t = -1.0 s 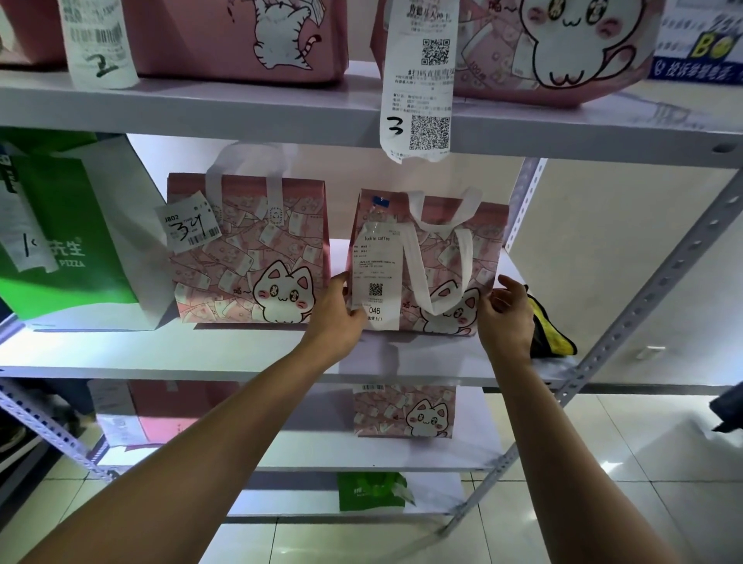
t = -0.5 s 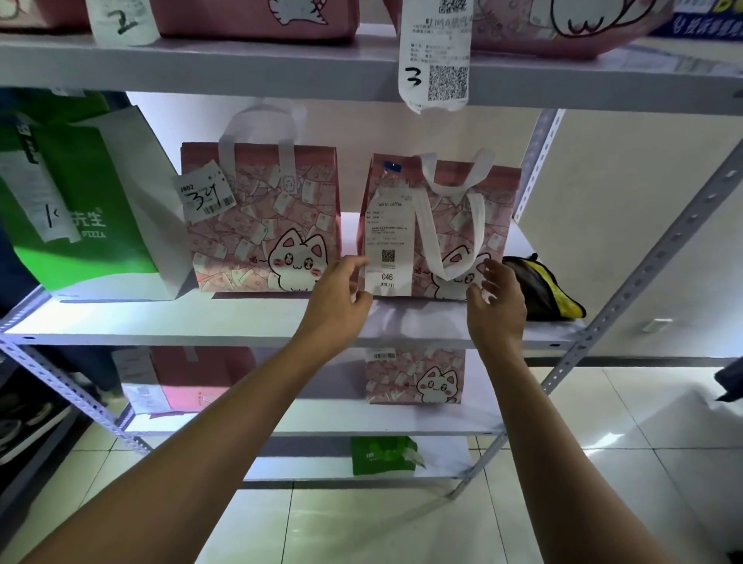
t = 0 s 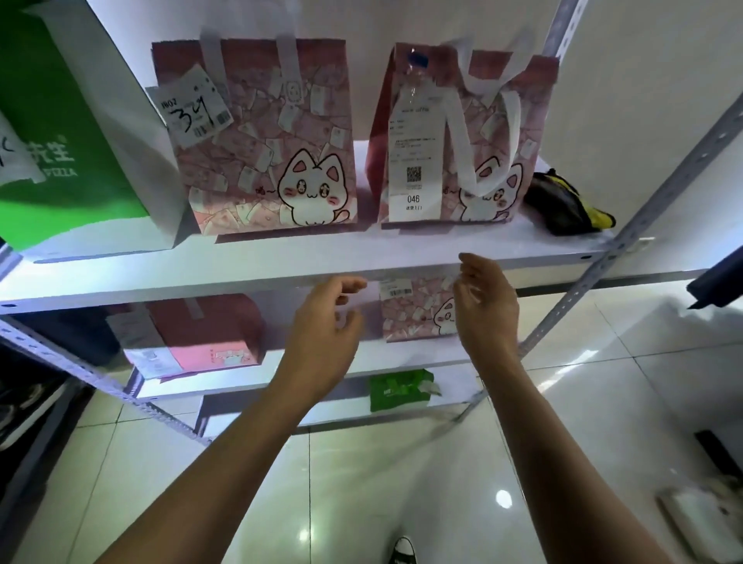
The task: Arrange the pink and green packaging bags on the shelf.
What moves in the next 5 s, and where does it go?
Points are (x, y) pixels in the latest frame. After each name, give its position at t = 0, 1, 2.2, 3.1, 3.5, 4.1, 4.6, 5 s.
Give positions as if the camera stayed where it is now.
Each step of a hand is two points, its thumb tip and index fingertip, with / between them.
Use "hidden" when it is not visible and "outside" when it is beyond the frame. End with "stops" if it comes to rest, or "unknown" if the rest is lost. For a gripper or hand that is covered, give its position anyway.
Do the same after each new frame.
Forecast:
green Mister Pizza bag: (401, 390) (401, 390) (403, 408) (432, 451) (449, 466) (361, 395) (314, 329) (316, 325)
left hand: (354, 311)/(365, 285) (371, 414)/(379, 403) (377, 399)/(382, 401) (405, 421)/(412, 425) (414, 430)/(424, 432) (301, 402)/(312, 410) (270, 348)/(272, 350) (286, 370)/(282, 364)
right hand: (460, 281)/(465, 256) (425, 391)/(421, 379) (456, 407)/(436, 406) (489, 463)/(473, 455) unknown

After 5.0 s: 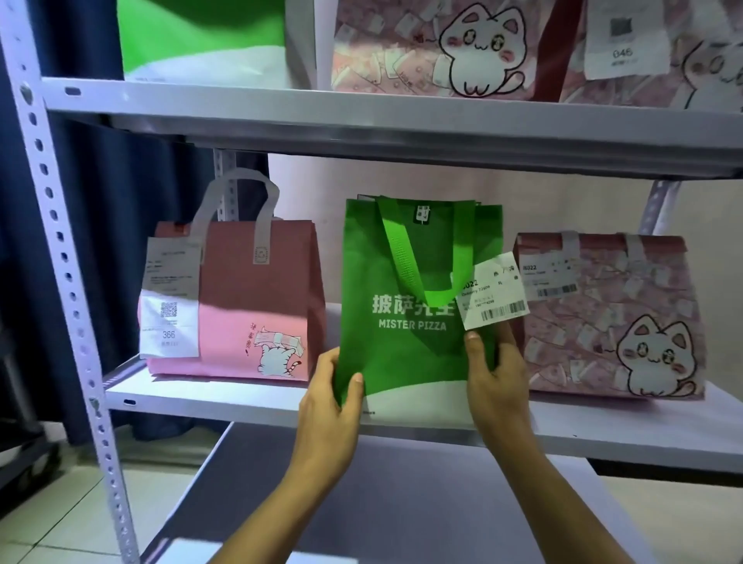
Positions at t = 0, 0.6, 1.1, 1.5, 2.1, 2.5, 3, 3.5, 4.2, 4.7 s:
green Mister Pizza bag: (419, 314) (415, 298) stops
left hand: (358, 375)/(357, 355) (357, 366)/(349, 333) (297, 376)/(294, 346) (200, 367)/(185, 338) (171, 352)/(144, 323) (188, 366)/(165, 324) (187, 386)/(165, 323) (220, 380)/(186, 326) (382, 401)/(374, 351) (395, 394)/(388, 340)
right hand: (469, 333)/(472, 316) (459, 362)/(473, 332) (466, 366)/(491, 345) (323, 400)/(324, 359) (257, 408)/(289, 336) (270, 425)/(300, 352) (281, 425)/(303, 353) (369, 412)/(371, 362) (460, 395)/(486, 342) (465, 388)/(488, 343)

